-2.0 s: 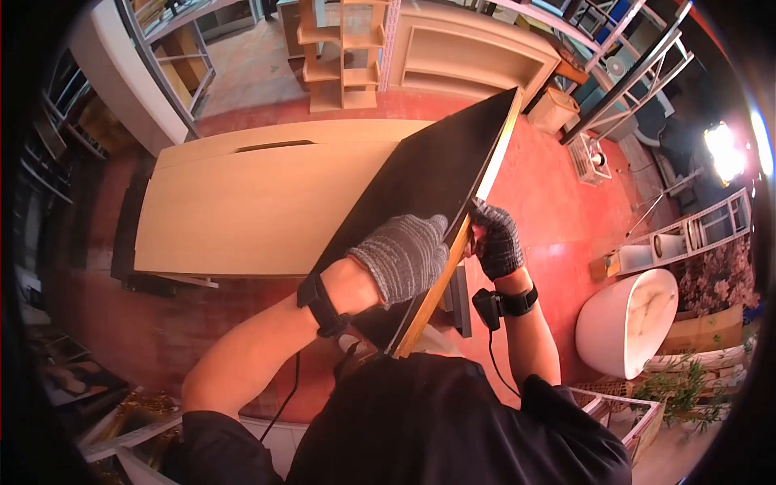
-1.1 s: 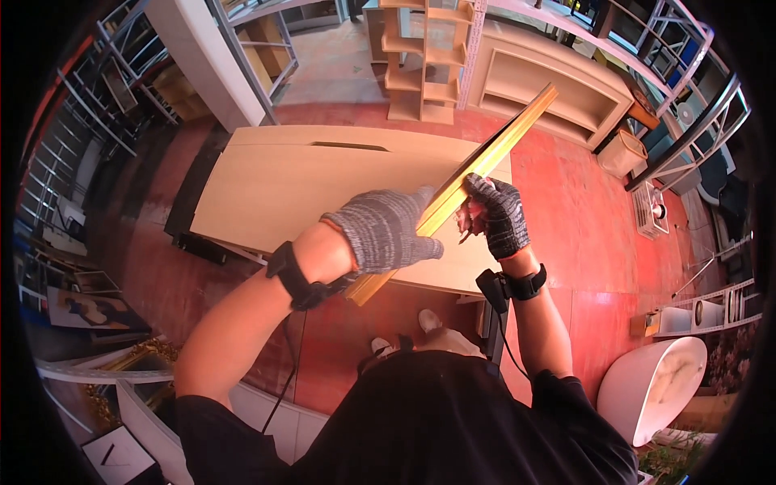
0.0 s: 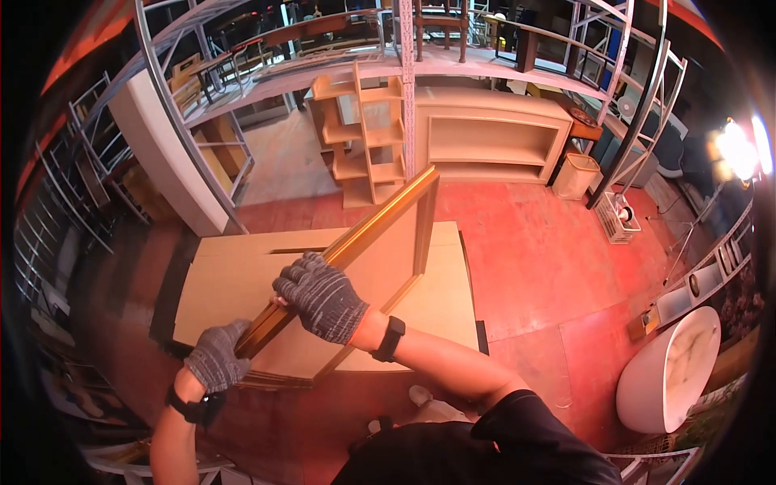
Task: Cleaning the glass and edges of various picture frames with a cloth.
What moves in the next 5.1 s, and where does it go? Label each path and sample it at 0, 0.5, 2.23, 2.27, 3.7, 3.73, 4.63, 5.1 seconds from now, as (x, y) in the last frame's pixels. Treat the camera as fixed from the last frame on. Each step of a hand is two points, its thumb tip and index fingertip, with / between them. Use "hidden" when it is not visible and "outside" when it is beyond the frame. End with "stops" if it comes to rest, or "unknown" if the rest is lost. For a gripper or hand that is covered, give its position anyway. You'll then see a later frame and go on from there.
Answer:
gold picture frame: (358, 279) (343, 287) (338, 238) (338, 231) (329, 238) (330, 237) (325, 248) (311, 270)
red checkered cloth: (283, 297) (443, 170) (254, 300) (269, 276) (401, 112) (401, 111) (232, 263) (272, 193)
left hand: (246, 360)/(246, 327) (243, 355)/(236, 328) (267, 301)/(256, 288) (269, 302)/(257, 291) (265, 316)/(247, 306) (264, 315)/(246, 305) (257, 297)/(247, 288) (266, 306)/(245, 289)
right hand: (287, 299)/(280, 288) (444, 158)/(438, 164) (261, 291)/(245, 272) (273, 273)/(259, 255) (397, 110)/(392, 109) (396, 112)/(391, 112) (260, 309)/(230, 302) (285, 240)/(260, 232)

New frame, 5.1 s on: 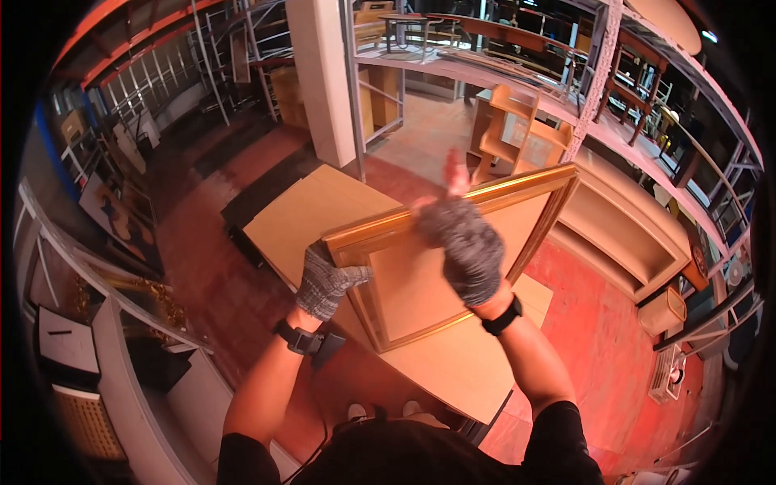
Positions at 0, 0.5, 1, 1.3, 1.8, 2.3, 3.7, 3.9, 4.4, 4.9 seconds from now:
gold picture frame: (430, 267) (442, 263) (450, 254) (445, 255) (446, 257) (442, 246) (435, 246) (431, 243) (423, 247) (424, 244)
red checkered cloth: (449, 182) (459, 179) (558, 198) (525, 256) (540, 232) (496, 303) (525, 224) (501, 280) (477, 322) (481, 309)
left hand: (369, 272)/(358, 244) (358, 270)/(350, 251) (357, 272)/(345, 251) (349, 272)/(337, 248) (331, 272)/(318, 248) (295, 272)/(301, 266) (297, 267)/(301, 260) (274, 265)/(287, 262) (258, 266)/(265, 263) (261, 269)/(270, 258)
right hand: (433, 231)/(418, 211) (461, 222)/(447, 208) (566, 202)/(563, 191) (531, 247)/(528, 246) (545, 226)/(544, 228) (506, 296)/(502, 300) (538, 204)/(542, 205) (516, 265)/(516, 268) (493, 307)/(487, 311) (491, 295)/(493, 300)

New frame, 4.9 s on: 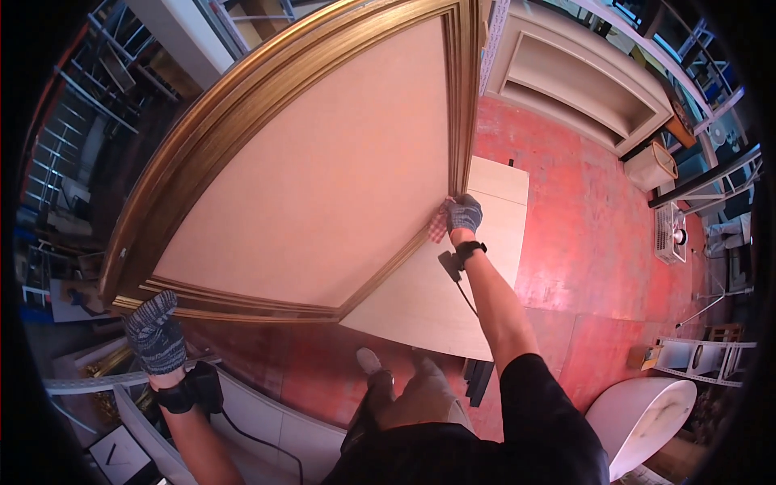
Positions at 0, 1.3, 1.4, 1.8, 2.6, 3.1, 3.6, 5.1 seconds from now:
gold picture frame: (327, 176) (322, 190) (317, 193) (301, 205) (274, 245) (285, 244) (266, 264) (308, 187)
red checkered cloth: (440, 219) (343, 330) (348, 332) (355, 312) (186, 292) (332, 310) (214, 289) (339, 310)
left hand: (163, 316)/(163, 300) (158, 305)/(155, 283) (157, 302)/(156, 281) (162, 295)/(169, 275) (155, 251)/(161, 236) (151, 245)/(153, 220) (143, 246)/(150, 224) (116, 200)/(126, 183)
right hand: (447, 199)/(452, 202) (353, 309)/(356, 304) (356, 304)/(358, 303) (374, 290)/(374, 294) (198, 284)/(180, 278) (341, 288)/(342, 293) (206, 253)/(212, 253) (338, 313)/(339, 310)

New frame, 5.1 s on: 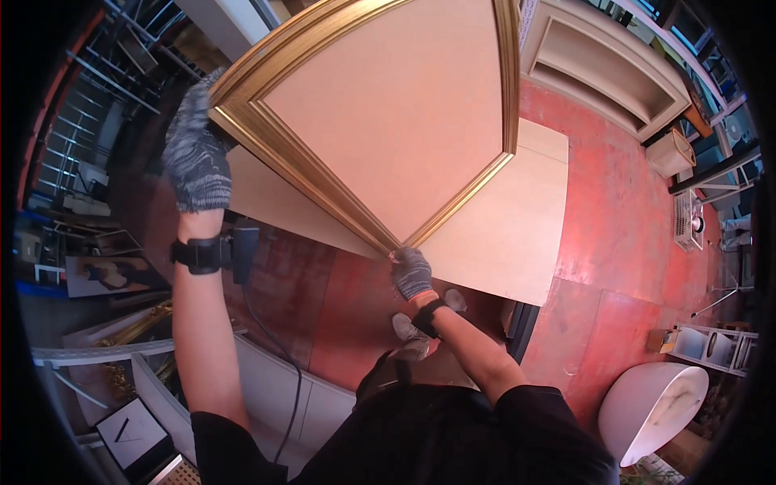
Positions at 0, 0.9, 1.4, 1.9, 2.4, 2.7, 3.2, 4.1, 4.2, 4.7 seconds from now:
gold picture frame: (394, 115) (419, 224) (426, 222) (426, 223) (429, 229) (435, 227) (434, 235) stops
red checkered cloth: (395, 256) (522, 275) (528, 292) (477, 293) (426, 293) (397, 292) (379, 281) (348, 261) (355, 257) hidden
left hand: (203, 92)/(215, 80) (320, 293)/(329, 294) (327, 290)/(332, 298) (333, 293)/(338, 303) (359, 308)/(364, 323) (354, 309)/(365, 326) (354, 322)/(366, 341) (357, 326)/(366, 341) stops
right hand: (394, 260)/(396, 256) (519, 278)/(518, 279) (536, 270)/(537, 270) (434, 307)/(433, 299) (513, 264)/(518, 265) (374, 304)/(371, 291) (480, 253)/(479, 240) (353, 273)/(352, 264) (360, 266)/(356, 256) (401, 219)/(396, 207)

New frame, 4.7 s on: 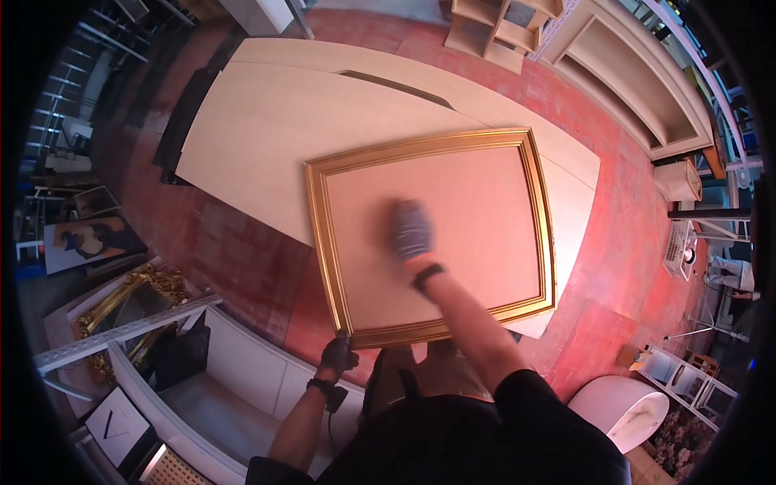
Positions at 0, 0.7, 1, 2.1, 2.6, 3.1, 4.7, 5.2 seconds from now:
gold picture frame: (434, 239) (437, 241) (437, 241) (426, 239) (429, 241) (432, 242) (420, 214) (257, 287)
red checkered cloth: hidden hidden hidden hidden hidden (493, 153) (502, 242) (510, 170)
left hand: (343, 331)/(352, 347) (358, 354)/(352, 344) (347, 336)/(356, 352) (351, 340)/(348, 345) (337, 333)/(345, 344) (347, 336)/(349, 345) (320, 323)/(319, 316) (169, 360)/(142, 320)
right hand: (401, 220)/(397, 204) (477, 172)/(476, 161) (329, 184)/(329, 178) (460, 158)/(463, 156) (529, 254)/(528, 250) (492, 153)/(497, 154) (505, 225)/(502, 228) (516, 126)/(513, 139)

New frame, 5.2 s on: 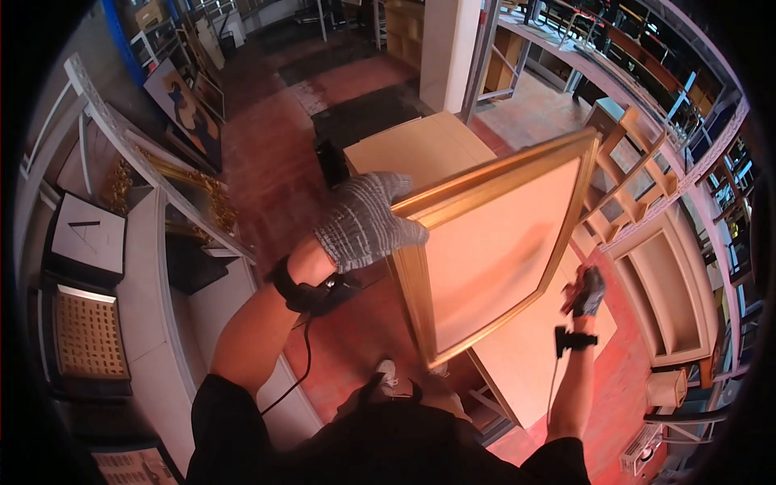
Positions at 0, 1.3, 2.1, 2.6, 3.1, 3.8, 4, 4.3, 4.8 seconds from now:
gold picture frame: (491, 249) (352, 346) (271, 394) (279, 444) (298, 466) (286, 454) (286, 454) hidden hidden
left hand: (423, 237)/(413, 204) (318, 441)/(296, 432) (300, 433)/(293, 440) (292, 474)/(291, 480) outside (292, 480)/(283, 479) (297, 457)/(289, 452) (285, 403)/(282, 392) (274, 359)/(275, 355)
right hand: (585, 270)/(581, 276) (444, 185)/(432, 163) (357, 334)/(347, 323) (449, 351)/(446, 343) (426, 350)/(422, 343) (466, 381)/(471, 380) (479, 406)/(485, 406) (474, 455)/(474, 457) (476, 434)/(469, 441)

